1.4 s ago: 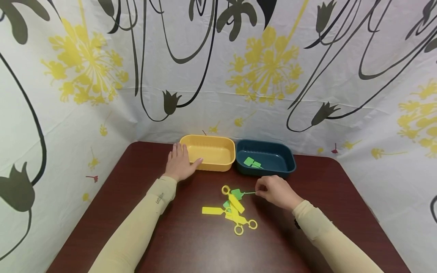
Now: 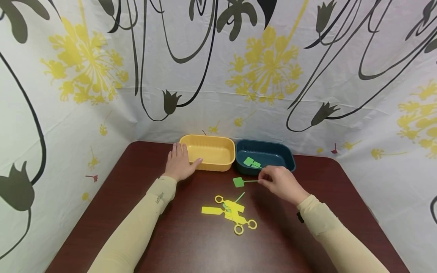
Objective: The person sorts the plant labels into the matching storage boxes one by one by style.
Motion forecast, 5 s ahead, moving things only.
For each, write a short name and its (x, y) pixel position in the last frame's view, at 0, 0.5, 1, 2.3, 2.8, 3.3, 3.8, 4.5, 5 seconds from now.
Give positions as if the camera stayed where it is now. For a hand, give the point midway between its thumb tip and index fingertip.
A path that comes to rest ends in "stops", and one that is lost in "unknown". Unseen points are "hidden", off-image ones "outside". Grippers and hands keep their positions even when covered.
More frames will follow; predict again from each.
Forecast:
green T-shaped plant label: (241, 182) (242, 176) (244, 169) (251, 156) (252, 156) (252, 157) (252, 160) stops
right hand: (262, 182) (263, 177) (265, 170) (271, 160) (271, 159) (271, 160) (271, 162) stops

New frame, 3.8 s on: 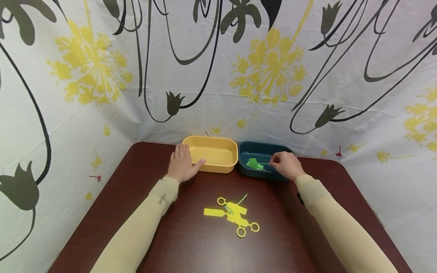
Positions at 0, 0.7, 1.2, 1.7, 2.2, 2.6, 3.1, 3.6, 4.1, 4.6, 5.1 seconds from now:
right hand: (275, 164) (274, 166) (274, 166) (274, 166) (272, 164) (271, 162) (268, 164) (262, 171) (255, 182) (252, 190) (249, 198)

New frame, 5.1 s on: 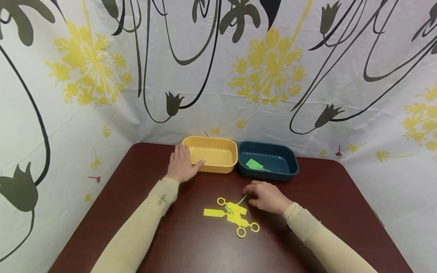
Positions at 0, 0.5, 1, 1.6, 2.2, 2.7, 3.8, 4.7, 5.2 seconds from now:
green T-shaped plant label: (231, 209) (231, 208) (232, 209) (236, 206) (241, 203) (242, 194) (244, 170) (249, 158) (253, 157)
right hand: (249, 198) (249, 201) (251, 204) (258, 206) (260, 202) (262, 192) (265, 172) (269, 162) (272, 161)

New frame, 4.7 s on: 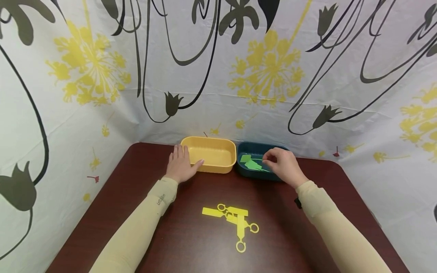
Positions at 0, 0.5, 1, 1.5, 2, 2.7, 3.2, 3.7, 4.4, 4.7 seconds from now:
right hand: (267, 162) (270, 161) (268, 160) (267, 162) (267, 163) (264, 162) (261, 158) (259, 158) (259, 166) (261, 169)

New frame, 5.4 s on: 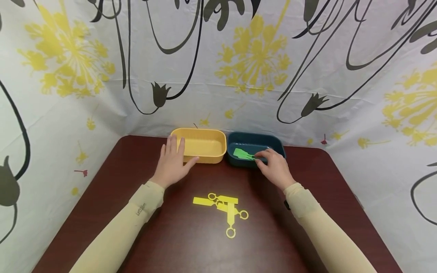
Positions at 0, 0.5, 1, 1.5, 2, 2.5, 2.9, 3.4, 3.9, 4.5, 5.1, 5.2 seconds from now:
yellow plant label with ring: (206, 202) (206, 202) (206, 202) (206, 202) (206, 202) (207, 203) (205, 209) (205, 210) (206, 210) (204, 199) (199, 165) (199, 161)
left hand: (194, 148) (202, 160) (207, 174) (210, 185) (213, 197) (207, 208) (201, 210) (202, 211) (206, 213) (203, 201) (198, 169) (198, 165)
right hand: (259, 159) (268, 156) (276, 150) unknown

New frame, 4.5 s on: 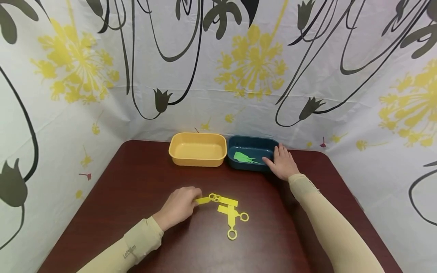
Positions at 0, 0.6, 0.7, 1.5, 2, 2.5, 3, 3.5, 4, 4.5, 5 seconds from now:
yellow plant label with ring: (204, 200) (200, 167) (199, 164) (197, 148) (195, 147) (193, 148) (191, 155) stops
left hand: (204, 202) (199, 171) (199, 167) (197, 149) (195, 147) (193, 148) (192, 150) (192, 150) (193, 151) (193, 154) (194, 158)

